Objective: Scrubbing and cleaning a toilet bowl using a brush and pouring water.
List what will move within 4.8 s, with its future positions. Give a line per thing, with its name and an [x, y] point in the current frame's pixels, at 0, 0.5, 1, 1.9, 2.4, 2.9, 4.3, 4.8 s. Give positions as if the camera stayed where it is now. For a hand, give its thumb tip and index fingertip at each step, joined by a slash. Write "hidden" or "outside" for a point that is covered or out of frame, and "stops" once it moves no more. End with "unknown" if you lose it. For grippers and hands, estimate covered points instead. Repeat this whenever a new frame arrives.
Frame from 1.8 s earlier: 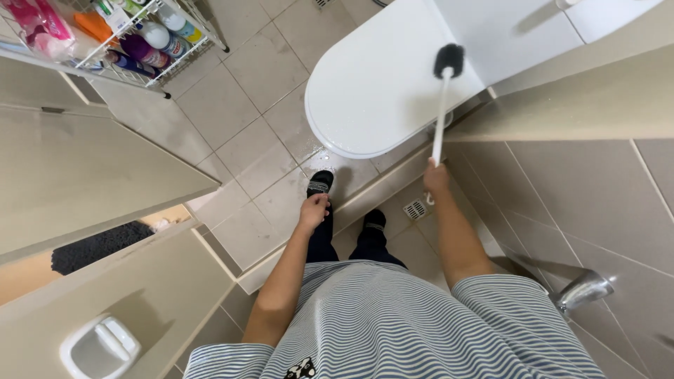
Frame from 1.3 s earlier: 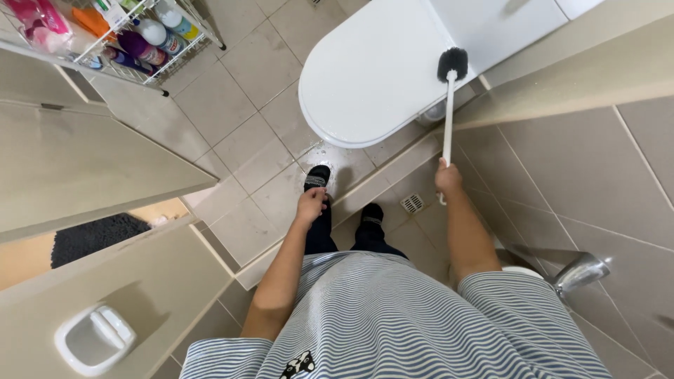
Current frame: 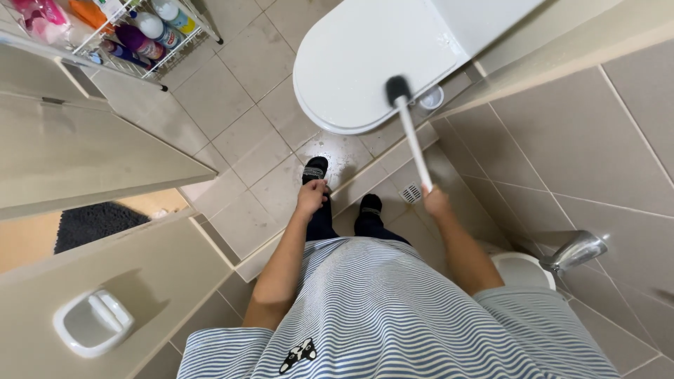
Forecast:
toilet brush with white handle and black bristles: [412, 135] [422, 109] [426, 95] [356, 83] [356, 65] [355, 75] [427, 113] [438, 111]
left hand: [323, 181]/[328, 182] [318, 181]/[323, 183] [307, 179]/[312, 179] [297, 171]/[301, 171] [302, 169]/[305, 169] [304, 172]/[307, 173] [314, 182]/[317, 184] [314, 183]/[318, 183]
right hand: [426, 182]/[433, 189] [415, 156]/[418, 169] [414, 140]/[419, 151] [386, 125]/[398, 129] [387, 107]/[399, 109] [384, 116]/[398, 122] [426, 161]/[429, 174] [431, 157]/[438, 168]

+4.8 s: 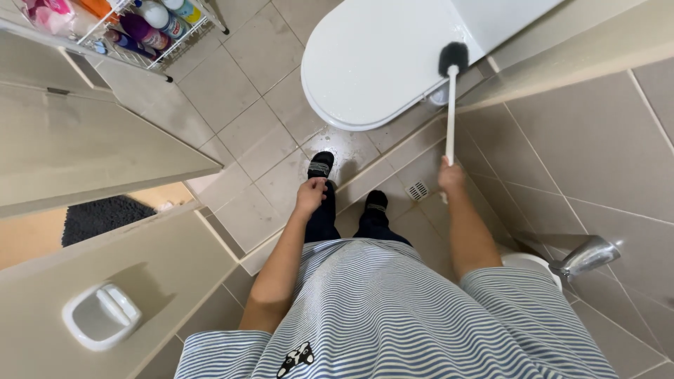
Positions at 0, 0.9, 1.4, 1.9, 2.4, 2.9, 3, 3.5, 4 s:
toilet brush with white handle and black bristles: [451, 109] [366, 118] [378, 90] [398, 60] [423, 39] [429, 32] [428, 27] [416, 28] [428, 67]
left hand: [323, 181]/[327, 181] [320, 181]/[324, 182] [310, 177]/[313, 179] [308, 174]/[312, 175] [303, 173]/[306, 175] [304, 171]/[307, 171] [307, 173]/[310, 174] [311, 172]/[314, 173] [314, 170]/[317, 172]
right hand: [442, 157]/[448, 168] [391, 174]/[395, 155] [398, 149]/[405, 134] [402, 120]/[411, 109] [420, 98]/[432, 91] [426, 91]/[437, 84] [422, 84]/[434, 81] [410, 83]/[422, 81] [434, 124]/[443, 120]

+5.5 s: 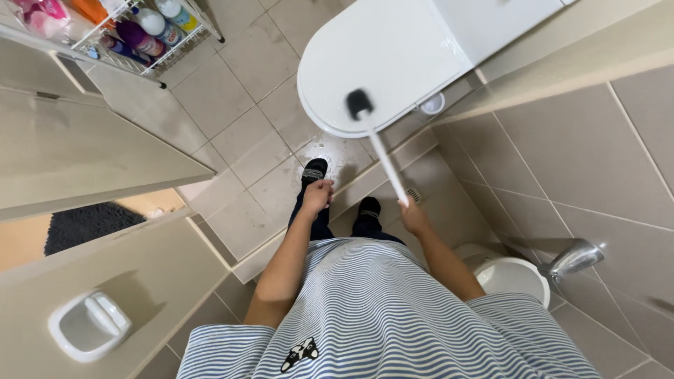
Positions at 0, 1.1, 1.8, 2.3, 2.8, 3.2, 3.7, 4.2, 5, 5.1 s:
toilet brush with white handle and black bristles: [380, 147] [394, 112] [356, 101] [375, 61] [405, 30] [413, 24] [427, 70] [426, 100] [441, 111] [415, 120]
left hand: [329, 182]/[334, 183] [319, 179]/[324, 181] [311, 175]/[315, 176] [307, 173]/[312, 174] [309, 170]/[313, 171] [308, 166]/[312, 167] [313, 175]/[317, 176] [319, 178]/[324, 180] [324, 174]/[316, 178] [327, 169]/[318, 175]
right hand: [401, 199]/[406, 198] [401, 164]/[405, 168] [388, 145]/[396, 143] [389, 114]/[401, 118] [406, 85]/[417, 93] [411, 75]/[421, 86] [424, 122]/[431, 132] [435, 151]/[445, 158] [437, 159]/[441, 166] [422, 169]/[429, 174]

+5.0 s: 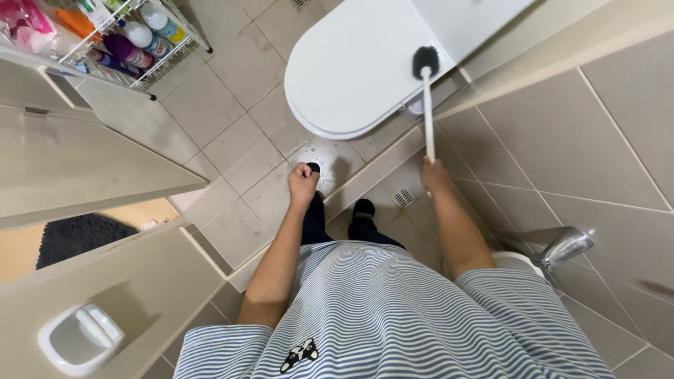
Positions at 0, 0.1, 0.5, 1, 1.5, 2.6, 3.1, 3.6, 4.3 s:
toilet brush with white handle and black bristles: [428, 109] [403, 119] [418, 109] [365, 114] [341, 99] [364, 86] [352, 130] [383, 142] [392, 151]
left hand: [316, 175]/[308, 179] [317, 170]/[309, 176] [316, 161]/[307, 169] [312, 157]/[305, 157] [294, 155]/[292, 150] [304, 158]/[304, 156] [317, 172]/[318, 169] [327, 178]/[325, 178] [342, 187]/[338, 187]
right hand: [427, 157]/[431, 163] [412, 167]/[419, 171] [425, 158]/[433, 163] [397, 158]/[407, 161] [373, 143]/[384, 144] [393, 135]/[404, 141] [387, 172]/[398, 175] [408, 190]/[417, 193] [419, 197]/[430, 197]

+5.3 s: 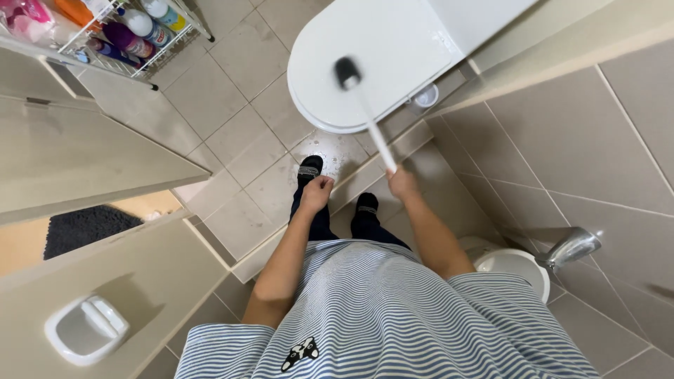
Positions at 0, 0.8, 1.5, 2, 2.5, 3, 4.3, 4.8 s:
toilet brush with white handle and black bristles: [368, 117] [357, 98] [388, 42] [369, 54] [360, 74] [357, 78] [375, 76] [427, 49]
white toilet lid: [371, 57] [371, 57] [371, 57] [371, 57] [373, 64] [372, 62] [373, 38] [397, 8]
left hand: [332, 181]/[330, 182] [312, 167]/[311, 166] [305, 166]/[305, 167] [304, 141]/[305, 137] [313, 134]/[315, 130] [312, 125]/[316, 126] [318, 105]/[318, 108] [371, 38]/[370, 41]
right hand: [387, 168]/[396, 169] [387, 141]/[399, 142] [395, 96]/[409, 101] [372, 114]/[371, 131] [365, 137]/[363, 150] [360, 141]/[364, 148] [373, 153]/[377, 161] [403, 147]/[403, 154]

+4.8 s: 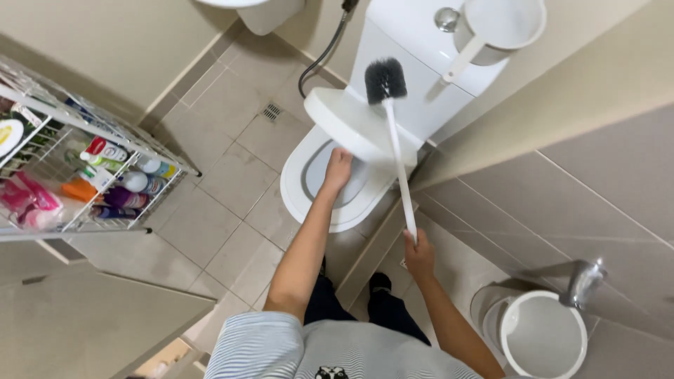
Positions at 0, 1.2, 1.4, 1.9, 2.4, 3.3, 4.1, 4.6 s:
toilet brush with white handle and black bristles: [398, 151] [410, 164] [389, 157] [415, 153] [404, 104] [382, 100] [416, 139] [385, 141]
white toilet lid: [363, 126] [400, 81] stops
left hand: [349, 152]/[348, 153] [358, 173]/[359, 154] [338, 210]/[338, 196] [309, 214]/[307, 202] [313, 221]/[314, 212] [402, 158]/[393, 147] [388, 195]/[381, 189] [367, 202]/[364, 211]
right hand: [405, 233]/[407, 239] [394, 242]/[403, 245] [395, 236]/[406, 229] [401, 210]/[409, 213] [397, 168]/[401, 172] [427, 178]/[419, 178] [415, 174]/[411, 182] [450, 83]/[439, 84]

